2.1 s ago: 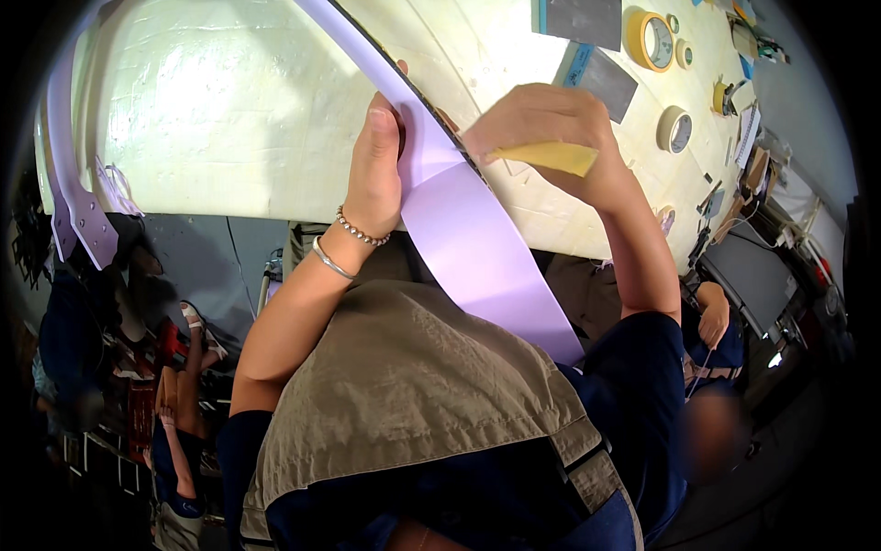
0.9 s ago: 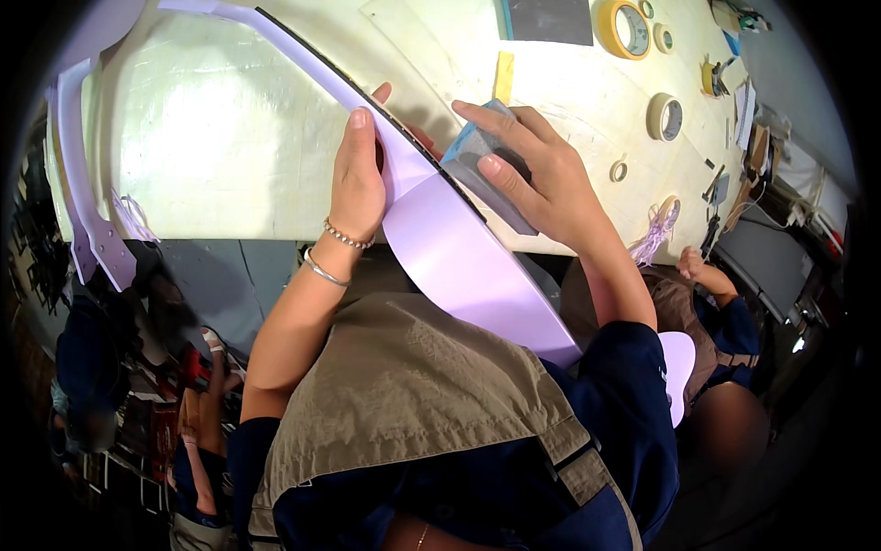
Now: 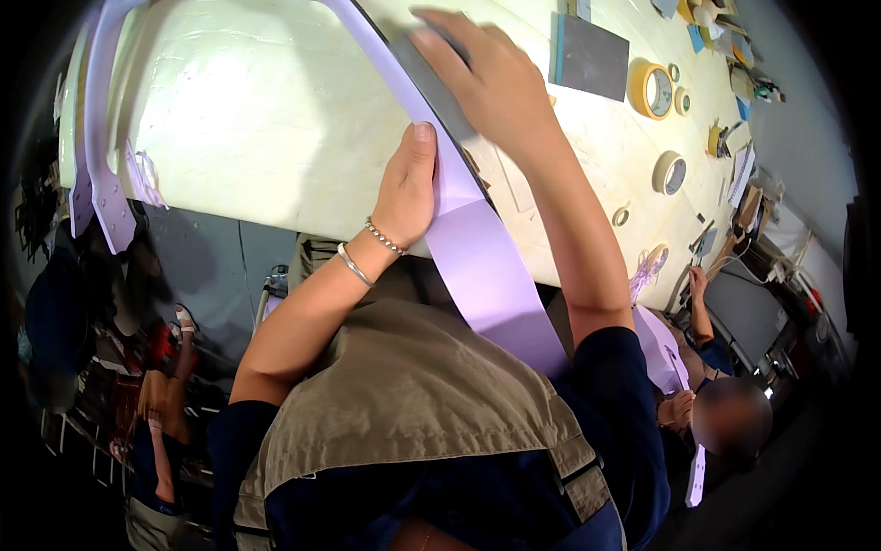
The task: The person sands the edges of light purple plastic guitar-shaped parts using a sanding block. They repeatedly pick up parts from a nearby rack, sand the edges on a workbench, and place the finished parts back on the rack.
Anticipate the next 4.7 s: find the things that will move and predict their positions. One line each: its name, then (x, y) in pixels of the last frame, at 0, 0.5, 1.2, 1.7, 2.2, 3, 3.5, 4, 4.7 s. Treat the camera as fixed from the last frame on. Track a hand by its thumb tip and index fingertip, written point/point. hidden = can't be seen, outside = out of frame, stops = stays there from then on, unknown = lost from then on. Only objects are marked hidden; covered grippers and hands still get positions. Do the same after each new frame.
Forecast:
light purple ukulele: (457, 214) (465, 216) (499, 208) (528, 3) (423, 51) (456, 76) (452, 81) (453, 79) (447, 73)
gray sanding block with blue edge: (438, 80) (404, 46) (622, 31) (674, 252) (532, 248) (526, 196) (499, 97) (501, 102) (591, 168)
yellow-handled scraper blade: (539, 119) (539, 119) (539, 119) (539, 119) (539, 119) (539, 119) hidden hidden (549, 96)
left hand: (418, 125)/(457, 145) (427, 138)/(450, 129) (553, 128)/(510, 46) (571, 119)/(597, 121) (468, 125)/(514, 93) outside outside outside outside
right hand: (426, 55)/(435, 28) (379, 7)/outside (654, 7)/outside (710, 247)/(702, 205) (531, 238)/(536, 211) (502, 182)/(517, 152) (471, 79)/(494, 53) (489, 94)/(499, 67) (536, 108)/(543, 110)

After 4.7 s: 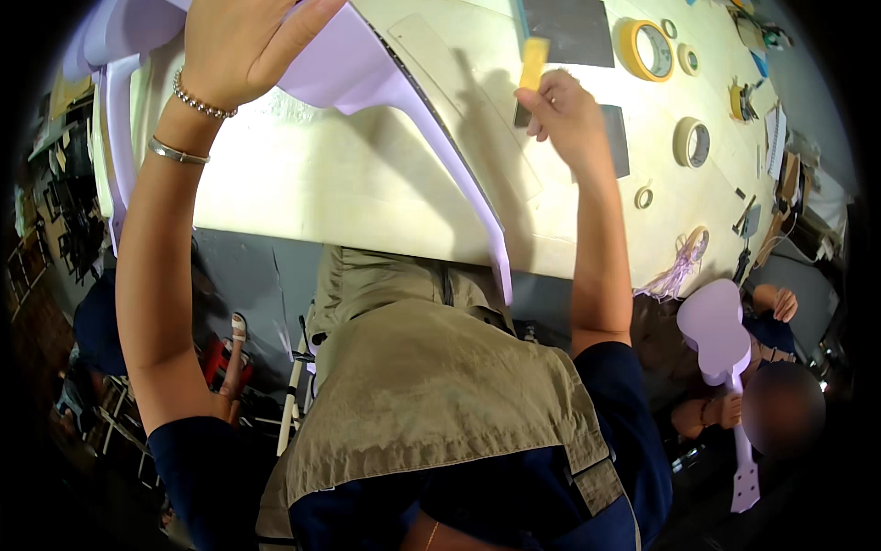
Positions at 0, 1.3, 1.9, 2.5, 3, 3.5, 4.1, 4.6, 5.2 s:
light purple ukulele: (351, 76) (354, 82) (356, 82) (347, 91) (338, 99) (421, 51) (422, 33) (406, 37) (376, 65)
yellow-handled scraper blade: (530, 79) (474, 54) (487, 83) (490, 100) (538, 88) (506, 73) stops
thin purple masking tape strip: hidden hidden hidden hidden hidden (287, 310) (222, 256) (203, 215) (195, 186)
right hand: (516, 93)/(527, 94) (433, 65)/(422, 57) (448, 84)/(439, 78) (451, 109)/(443, 98) (537, 124)/(539, 100) (493, 190)/(509, 151) (483, 187)/(495, 156) (477, 183)/(494, 153) (475, 191)/(499, 160)

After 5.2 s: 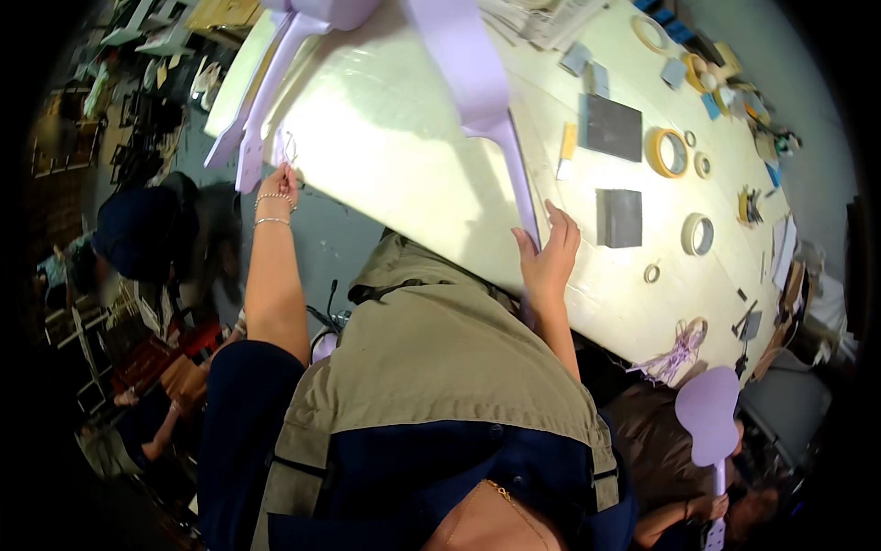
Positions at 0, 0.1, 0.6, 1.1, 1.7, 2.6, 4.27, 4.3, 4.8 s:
light purple ukulele: (482, 117) (482, 119) (480, 122) (500, 333) outside outside hidden hidden hidden
light purple ukulele: hidden hidden hidden hidden hidden hidden (396, 286) (381, 254) (344, 218)
left hand: (280, 162)/(284, 163) (273, 166)/(279, 167) (334, 62)/(361, 69) (449, 147)/(467, 165) (466, 429)/(452, 431) (471, 402)/(459, 407) (322, 199)/(372, 195) (294, 166)/(343, 157) (214, 211)/(251, 177)
right hand: (523, 226)/(545, 207) (502, 241)/(521, 220) (542, 208)/(527, 193) (491, 476)/(509, 463) outside outside (544, 406)/(589, 401) (551, 386)/(587, 378) (553, 254)/(512, 219)

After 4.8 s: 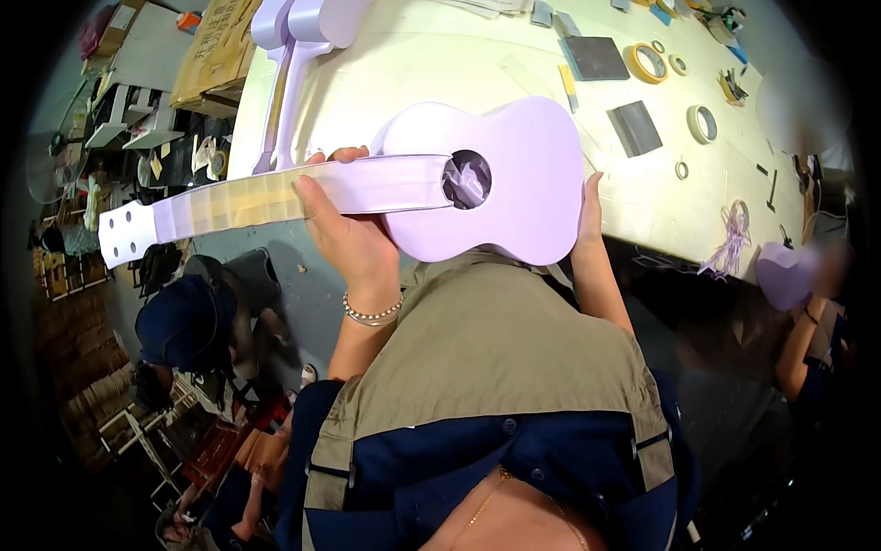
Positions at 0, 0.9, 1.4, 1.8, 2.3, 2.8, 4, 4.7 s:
light purple ukulele: (413, 183) (402, 158) (411, 154) (407, 162) (363, 195) (397, 229) (409, 174) (355, 161)
left hand: (293, 182)/(320, 154) (263, 182)/(292, 137) (344, 187)/(308, 113) (306, 226)/(293, 131) (254, 261)/(261, 229) (333, 234)/(344, 221) (338, 166)/(281, 125) (256, 179)/(262, 161)
right hand: (599, 171)/(551, 159) (591, 134)/(540, 140) (550, 167)/(550, 138) (539, 145)/(539, 118) (528, 175)/(532, 113) (494, 255)/(472, 113) (527, 168)/(546, 93) (569, 127)/(526, 122)

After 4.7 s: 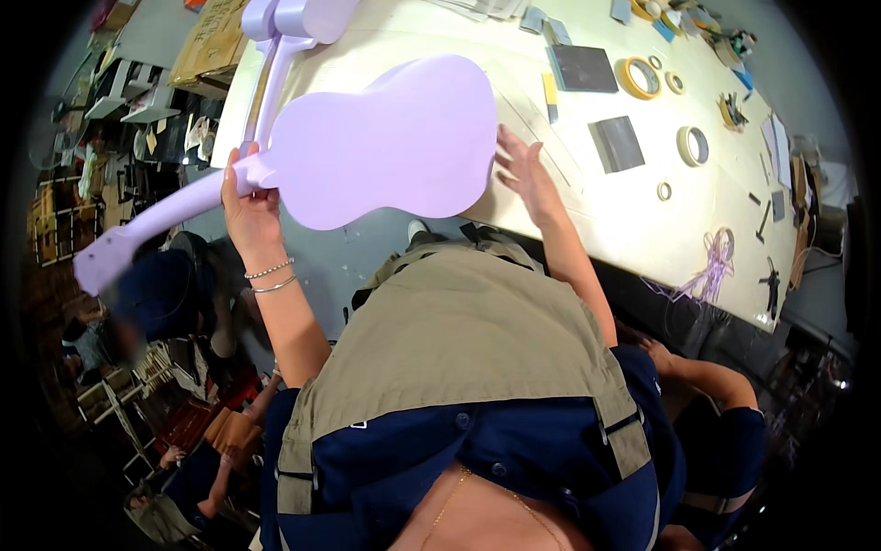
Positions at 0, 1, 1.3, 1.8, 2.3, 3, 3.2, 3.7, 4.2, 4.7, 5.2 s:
light purple ukulele: (324, 158) (336, 157) (337, 158) (340, 154) (326, 147) (419, 155) (425, 143) (435, 141) (417, 143) (255, 186) (349, 160)
left hand: (228, 171)/(238, 152) (235, 186)/(254, 165) (237, 187)/(256, 166) (236, 190)/(255, 167) (223, 196)/(242, 168) (273, 151)/(289, 101) (242, 163)/(285, 108) (245, 171)/(249, 108) (250, 174)/(230, 101) (217, 153)/(223, 129) (131, 254)/(170, 207)
right hand: (540, 139)/(502, 130) (554, 158)/(518, 135) (486, 176)/(525, 126) (538, 145)/(529, 128) (527, 156)/(530, 128) (565, 159)/(554, 139) (566, 152)/(545, 137) (572, 156)/(543, 140) (572, 153)/(527, 143) (544, 143)/(486, 158) (537, 140)/(506, 131)

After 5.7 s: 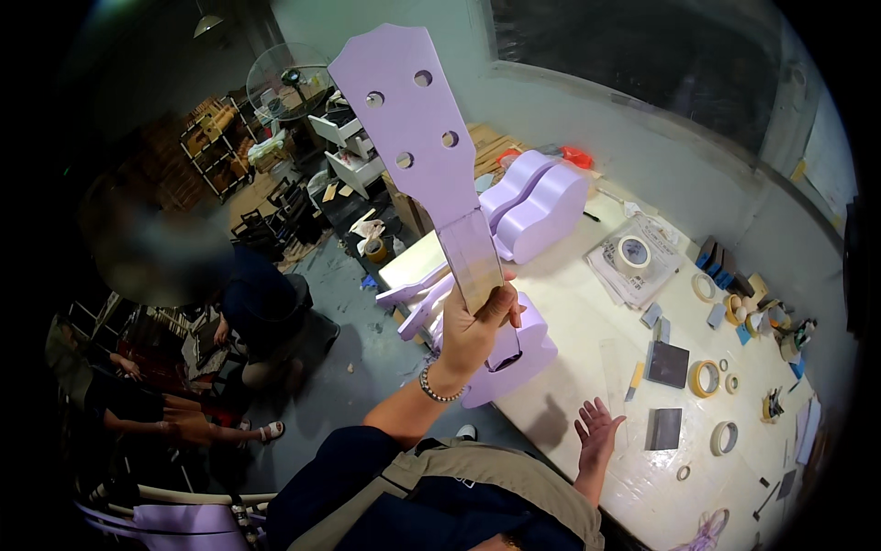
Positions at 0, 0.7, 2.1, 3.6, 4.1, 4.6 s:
light purple ukulele: (496, 331) (518, 325) (553, 337) (585, 300) (577, 329) (605, 322)
thin purple masking tape strip: hidden hidden (567, 230) (478, 355) (436, 346) (263, 303)
left hand: (504, 290)/(511, 275) (546, 299)/(541, 267) (578, 259)/(574, 208) (409, 373)/(397, 370) (328, 330)/(332, 330) (179, 348)/(173, 341)
right hand: (625, 415)/(595, 399) (623, 397)/(596, 382) (530, 344)/(553, 300) (599, 245)/(612, 227) (609, 289)/(599, 263) (651, 298)/(631, 267)

